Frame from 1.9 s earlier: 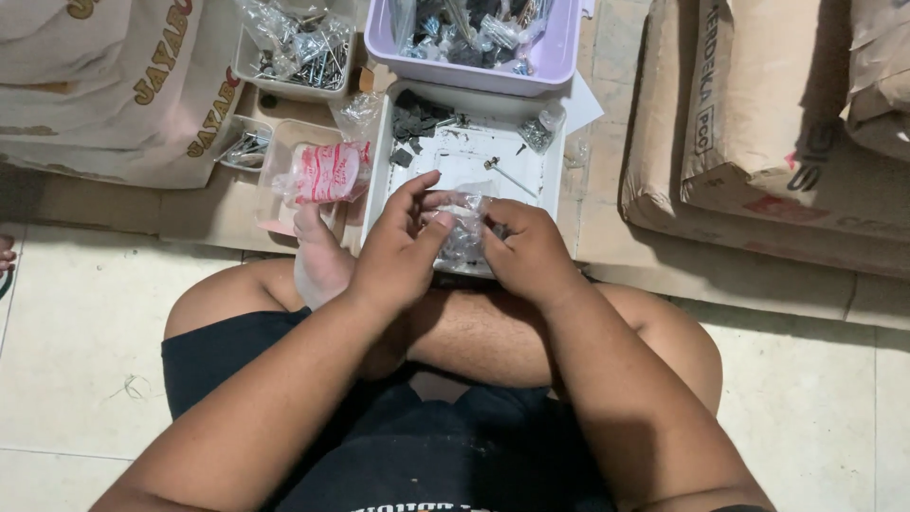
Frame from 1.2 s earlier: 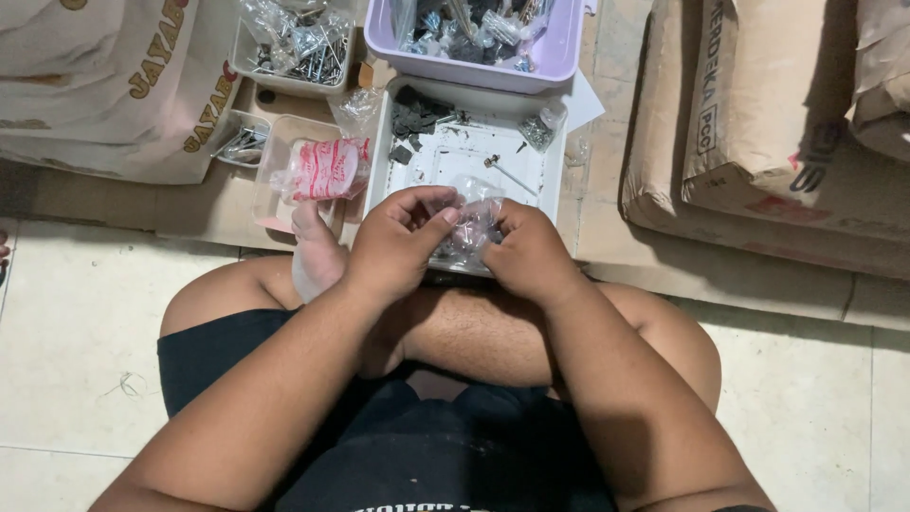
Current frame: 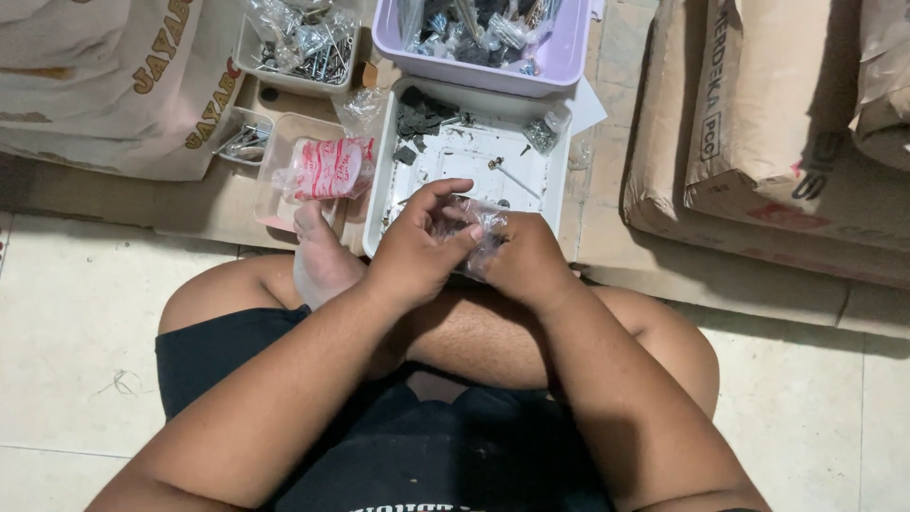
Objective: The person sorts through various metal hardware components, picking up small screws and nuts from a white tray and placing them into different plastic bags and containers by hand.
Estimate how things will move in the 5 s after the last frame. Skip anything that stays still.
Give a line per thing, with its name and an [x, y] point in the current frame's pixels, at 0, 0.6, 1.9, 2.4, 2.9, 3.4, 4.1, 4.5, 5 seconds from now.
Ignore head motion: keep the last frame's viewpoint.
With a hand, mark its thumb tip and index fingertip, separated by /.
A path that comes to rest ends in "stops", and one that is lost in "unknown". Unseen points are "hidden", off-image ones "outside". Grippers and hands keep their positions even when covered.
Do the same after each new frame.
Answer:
small clear plastic bag: [481, 232] [486, 223] [465, 217] [468, 214] [475, 217] [484, 220] [478, 225] [477, 222] [474, 217]
left hand: [478, 234]/[468, 186] [473, 225]/[469, 204] [437, 197]/[448, 186] [445, 205]/[451, 178] [450, 217]/[456, 195] [462, 226]/[453, 202] [441, 230]/[447, 211] [439, 225]/[442, 214] [450, 227]/[438, 200]
right hand: [460, 235]/[457, 226] [488, 233]/[489, 233] [496, 211]/[487, 196] [478, 228]/[482, 202] [488, 225]/[496, 200] [490, 230]/[489, 190] [505, 218]/[507, 219] [500, 218]/[499, 209] [505, 215]/[518, 195]

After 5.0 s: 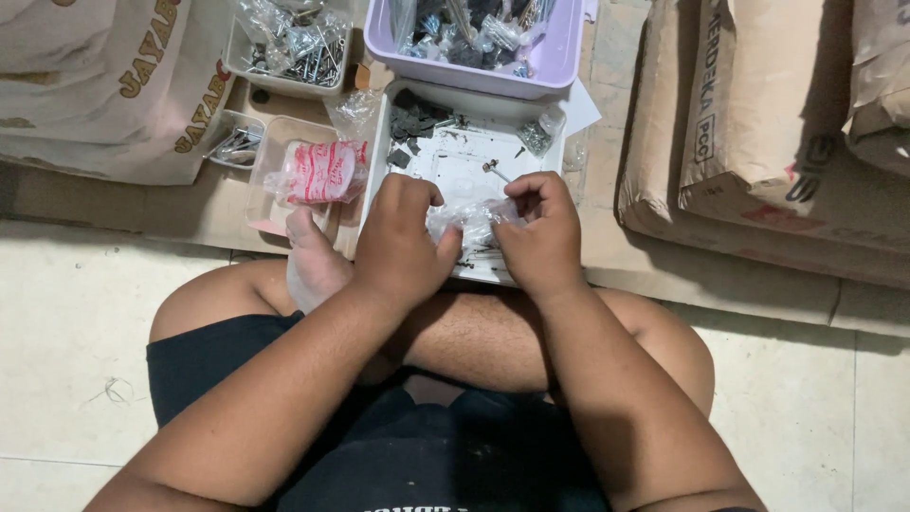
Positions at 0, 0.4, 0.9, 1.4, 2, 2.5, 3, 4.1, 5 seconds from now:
small clear plastic bag: [469, 220] [456, 204] [466, 209] [466, 216] [471, 223] [477, 230] [477, 226] [467, 206] [473, 220]
left hand: [445, 230]/[433, 203] [425, 201]/[417, 188] [446, 223]/[439, 187] [455, 223]/[438, 202] [433, 229]/[435, 226] [449, 206]/[447, 194] [491, 247]/[461, 205] [444, 221]/[438, 209] [480, 231]/[463, 202]
right hand: [500, 218]/[513, 198] [485, 217]/[497, 210] [499, 210]/[502, 198] [494, 214]/[500, 204] [500, 204]/[509, 209] [500, 203]/[518, 216] [502, 203]/[524, 210] [474, 217]/[494, 192] [506, 216]/[501, 197]

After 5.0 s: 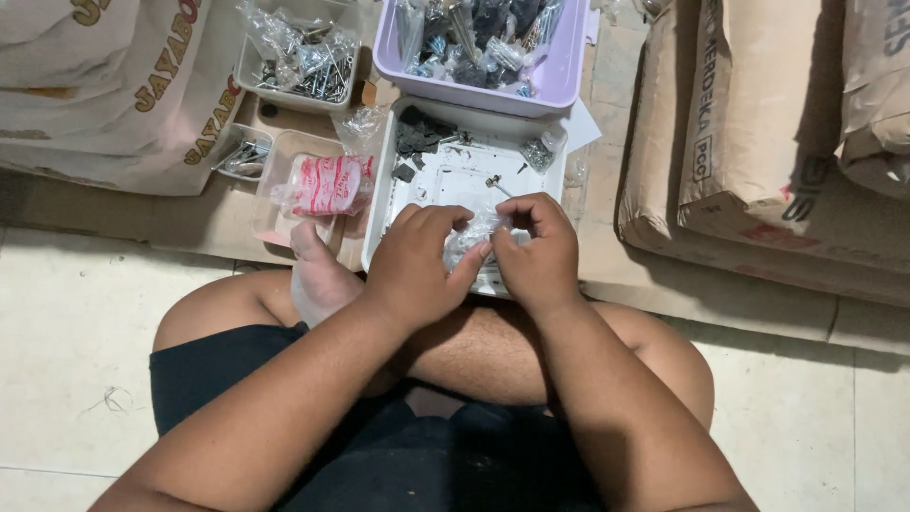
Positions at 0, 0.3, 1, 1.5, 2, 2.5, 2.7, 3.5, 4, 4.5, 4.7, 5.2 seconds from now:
left hand: [482, 246]/[465, 218] [461, 231]/[457, 222] [448, 228]/[438, 225] [448, 240]/[443, 223] [448, 246]/[471, 212] [423, 231]/[436, 201] [438, 242]/[459, 218] [445, 225]/[434, 220] [438, 242]/[442, 224] [449, 242]/[451, 233] [447, 253]/[450, 244] [447, 237]/[435, 218]
right hand: [506, 233]/[502, 214] [485, 230]/[490, 204] [479, 238]/[489, 223] [481, 246]/[483, 240] [488, 246]/[484, 240] [487, 249]/[481, 236] [487, 249]/[483, 236] [484, 239]/[496, 221] [487, 224]/[499, 221] [488, 218]/[511, 230] [497, 213]/[511, 241] [502, 208]/[518, 223]

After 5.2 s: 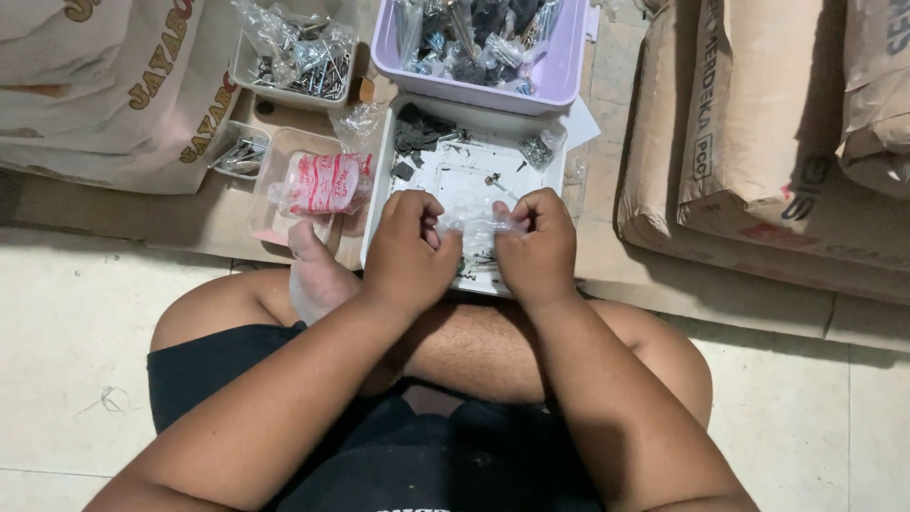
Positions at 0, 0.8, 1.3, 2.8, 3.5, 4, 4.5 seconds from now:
left hand: [446, 234]/[434, 215] [447, 218]/[431, 198] [445, 234]/[445, 206] [447, 212]/[449, 205] [456, 226]/[458, 204] [436, 209]/[436, 203] [448, 230]/[455, 203]
right hand: [500, 205]/[517, 220] [507, 208]/[502, 200] [500, 219]/[512, 209] [503, 239]/[499, 218] [496, 234]/[494, 219] [505, 231]/[512, 218] [483, 223]/[476, 219]

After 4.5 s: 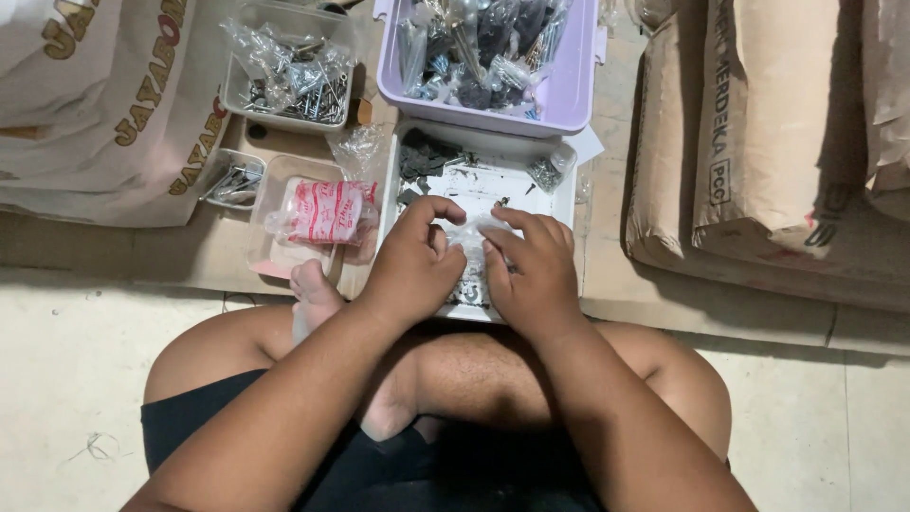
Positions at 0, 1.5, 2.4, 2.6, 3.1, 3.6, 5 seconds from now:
small clear plastic bag: [472, 238] [469, 181] [459, 200] stops
left hand: [452, 250]/[459, 221] [452, 218]/[451, 187] [409, 241]/[410, 225] [409, 245]/[413, 224] [401, 253]/[409, 237] [394, 234]/[393, 223] [398, 225]/[400, 219]
right hand: [489, 243]/[482, 238] [543, 219]/[547, 200] [525, 254]/[530, 232] [520, 264]/[520, 243] [492, 281]/[492, 267] [481, 282]/[477, 269] [476, 280]/[474, 269]

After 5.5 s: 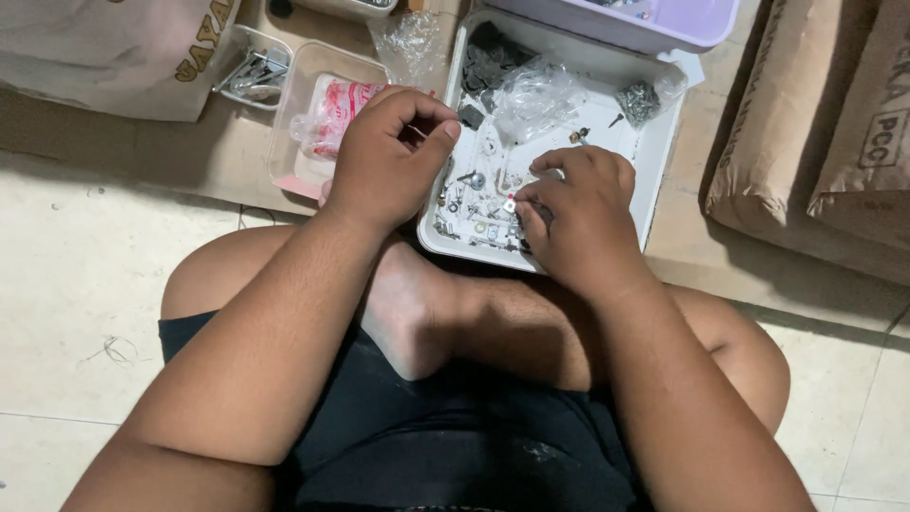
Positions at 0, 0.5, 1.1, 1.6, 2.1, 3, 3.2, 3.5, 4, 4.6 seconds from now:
right hand: [525, 212]/[524, 203] [532, 230]/[513, 206] [530, 222]/[533, 206] [530, 219]/[533, 215] [552, 211]/[551, 203] [540, 217]/[545, 207] [540, 220]/[543, 212] [532, 224]/[531, 222] [539, 219]/[538, 207] [512, 216]/[512, 191]

